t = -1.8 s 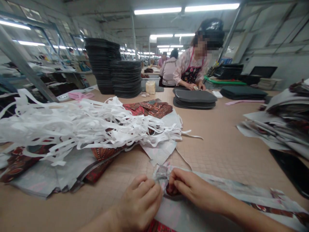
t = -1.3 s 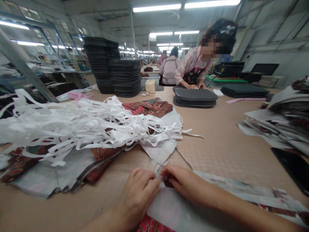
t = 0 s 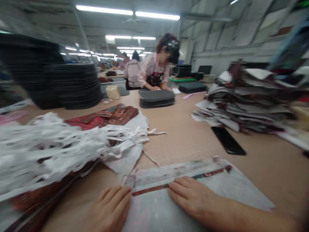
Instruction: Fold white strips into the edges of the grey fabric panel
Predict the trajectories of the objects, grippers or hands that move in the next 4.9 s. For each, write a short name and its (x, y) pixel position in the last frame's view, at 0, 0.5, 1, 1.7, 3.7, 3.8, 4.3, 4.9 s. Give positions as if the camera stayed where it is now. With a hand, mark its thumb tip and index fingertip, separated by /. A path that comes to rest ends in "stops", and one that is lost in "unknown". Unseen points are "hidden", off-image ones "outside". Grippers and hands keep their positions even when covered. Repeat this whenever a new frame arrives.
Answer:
grey fabric panel: (181, 208) (222, 201) (223, 199) (224, 199) (192, 206) (193, 203) (186, 192) (166, 183)
left hand: (128, 206)/(133, 195) (208, 180)/(211, 181) (219, 173)/(220, 173) (218, 172)/(222, 169) (165, 216)/(174, 217) (164, 200)/(172, 196) (164, 209)/(162, 207) (147, 169)/(149, 162)
right hand: (178, 203)/(172, 199) (243, 173)/(232, 170) (225, 164)/(223, 164) (227, 165)/(223, 166) (195, 181)/(195, 180) (200, 183)/(199, 186) (202, 182)/(200, 184) (136, 144)/(132, 144)

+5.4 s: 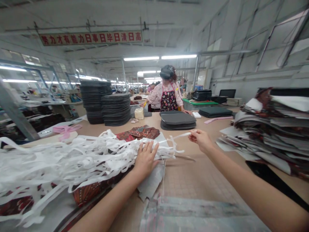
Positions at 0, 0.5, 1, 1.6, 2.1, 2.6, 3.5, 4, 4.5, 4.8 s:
large bundle of white strips: (75, 162) (67, 169) (57, 167) (47, 176) (86, 141) (9, 140) (64, 106) (75, 132) (84, 157) (84, 157)
small bundle of white strips: hidden hidden hidden hidden hidden hidden hidden (186, 136) (181, 157) (186, 155)
left hand: (156, 159)/(157, 145) (134, 153)/(128, 147) (116, 141)/(111, 136) (99, 151)/(105, 140) (52, 142)/(49, 141) (2, 115)/outside (48, 91)/(44, 95) unknown
right hand: (190, 132)/(190, 135) (165, 149)/(162, 146) (168, 144)/(169, 147) (127, 172)/(122, 167) (151, 120)/(146, 114) (199, 121)/(196, 122) (190, 107)/(187, 99) (202, 132)/(193, 126) (198, 151)/(191, 150) (193, 153)/(192, 154)

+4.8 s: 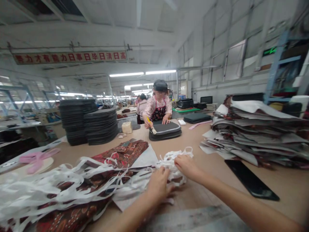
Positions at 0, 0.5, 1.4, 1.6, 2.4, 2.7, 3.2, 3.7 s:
small bundle of white strips: (173, 164) (166, 159) (159, 157) (150, 159) (140, 150) stops
single white strip: hidden (193, 144) (184, 147) (190, 140) (190, 169) (191, 194) outside outside
left hand: (168, 185)/(168, 174) (138, 165)/(142, 158) (141, 156)/(141, 159) (128, 151)/(130, 154) (177, 169)/(177, 154) (170, 198)/(168, 205) outside outside
right hand: (178, 161)/(178, 163) (206, 132)/(205, 137) (187, 136)/(185, 136) (202, 137)/(200, 137) (197, 169)/(194, 170) (216, 193)/(221, 201) outside outside

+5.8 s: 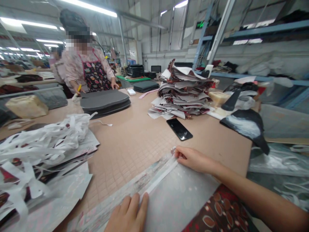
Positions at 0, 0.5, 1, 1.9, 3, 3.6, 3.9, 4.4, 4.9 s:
grey fabric panel: (167, 203) (168, 206) (180, 204) (193, 198) (163, 217) outside hidden hidden hidden
single white strip: (152, 186) (152, 185) (156, 180) hidden (150, 181) (134, 200) (134, 199) hidden hidden
right hand: (181, 160)/(177, 159) (173, 182)/(169, 184) (191, 163)/(192, 165) (185, 158)/(180, 161) (172, 182)/(168, 182) (165, 187)/(161, 195) (136, 211)/(132, 221) (118, 217)/(117, 221) (150, 203)/(136, 213)

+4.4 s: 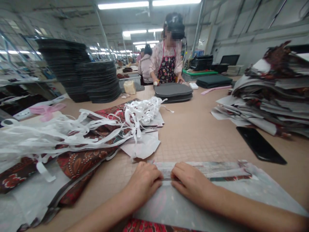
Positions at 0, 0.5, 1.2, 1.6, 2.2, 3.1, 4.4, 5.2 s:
grey fabric panel: (203, 198) (202, 202) (193, 198) (192, 197) (192, 196) (190, 196) (224, 198) (237, 201)
left hand: (159, 183)/(161, 183) (154, 188)/(158, 186) (143, 187)/(144, 190) (143, 188)/(140, 188) (142, 185)/(140, 188) (145, 188)/(147, 188) unknown
right hand: (175, 178)/(175, 180) (212, 189)/(195, 186) (155, 189)/(154, 191) (156, 184)/(154, 186) (153, 194)/(151, 193) (147, 176)/(148, 180) (258, 179)/(245, 178) (256, 172)/(254, 173)

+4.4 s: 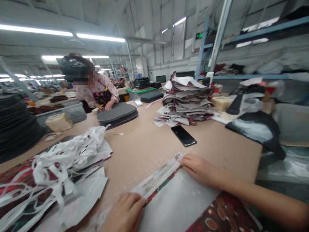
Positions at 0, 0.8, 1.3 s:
grey fabric panel: (171, 200) (181, 193) (181, 194)
right hand: (184, 166)/(179, 169) (184, 160)/(184, 162) (184, 159)/(182, 159)

